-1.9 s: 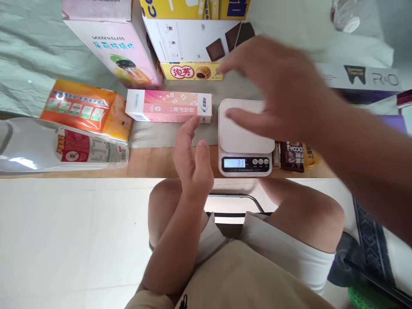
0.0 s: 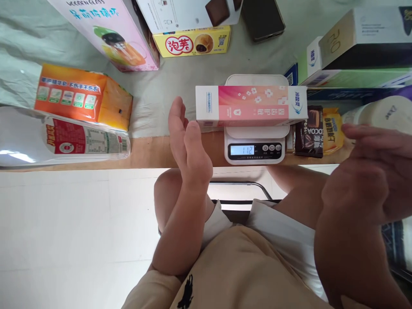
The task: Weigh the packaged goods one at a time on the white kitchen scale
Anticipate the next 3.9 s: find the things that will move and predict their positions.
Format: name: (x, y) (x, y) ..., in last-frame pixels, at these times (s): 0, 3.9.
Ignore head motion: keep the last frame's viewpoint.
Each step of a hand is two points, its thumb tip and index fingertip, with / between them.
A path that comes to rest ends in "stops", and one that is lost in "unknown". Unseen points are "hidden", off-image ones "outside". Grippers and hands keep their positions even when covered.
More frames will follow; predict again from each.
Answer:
left hand: (190, 117)/(178, 99) (200, 130)/(207, 101)

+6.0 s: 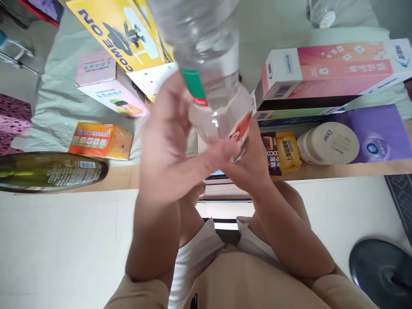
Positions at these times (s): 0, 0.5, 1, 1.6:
clear bottle with red and green label: (212, 86) (221, 95) (239, 94) (233, 96)

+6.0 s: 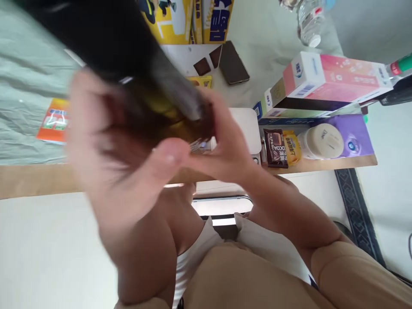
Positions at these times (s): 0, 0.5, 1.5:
dark green glass bottle: (132, 64) (286, 78) (279, 86)
left hand: (198, 142)/(160, 92) (260, 120)/(244, 91) (184, 96)/(199, 89)
right hand: (164, 160)/(171, 94) (246, 139)/(272, 85) (332, 130)/(321, 97)

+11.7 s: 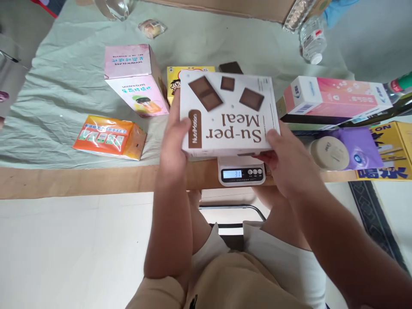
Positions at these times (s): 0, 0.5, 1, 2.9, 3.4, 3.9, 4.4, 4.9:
white Super Meal box: (229, 113) (234, 130) (240, 133) hidden hidden hidden (366, 146) hidden
small yellow cream puff box: (180, 79) (180, 79) (180, 79) (180, 79) (180, 79) (192, 87) (228, 105) (239, 135)
left hand: (189, 110)/(194, 92) (212, 134)/(210, 119) (161, 116)/(170, 118) (150, 109)/(168, 120) (143, 114)/(161, 121) (136, 114)/(158, 126) (180, 116)/(182, 125) (222, 135)/(213, 139)

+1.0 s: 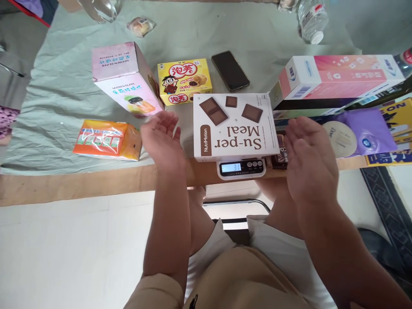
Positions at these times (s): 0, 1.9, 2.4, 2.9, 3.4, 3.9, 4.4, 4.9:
white Super Meal box: (235, 125) hidden hidden hidden (366, 126) hidden hidden hidden
small yellow cream puff box: (185, 81) (185, 81) (185, 81) (187, 83) (222, 96) (235, 128) (242, 128) (242, 128)
left hand: (151, 114)/(163, 116) (139, 108)/(158, 118) (134, 114)/(151, 120) (127, 115)/(149, 125) (171, 113)/(173, 122) (217, 129)/(208, 134) (197, 120)/(198, 129) (202, 119)/(203, 126)

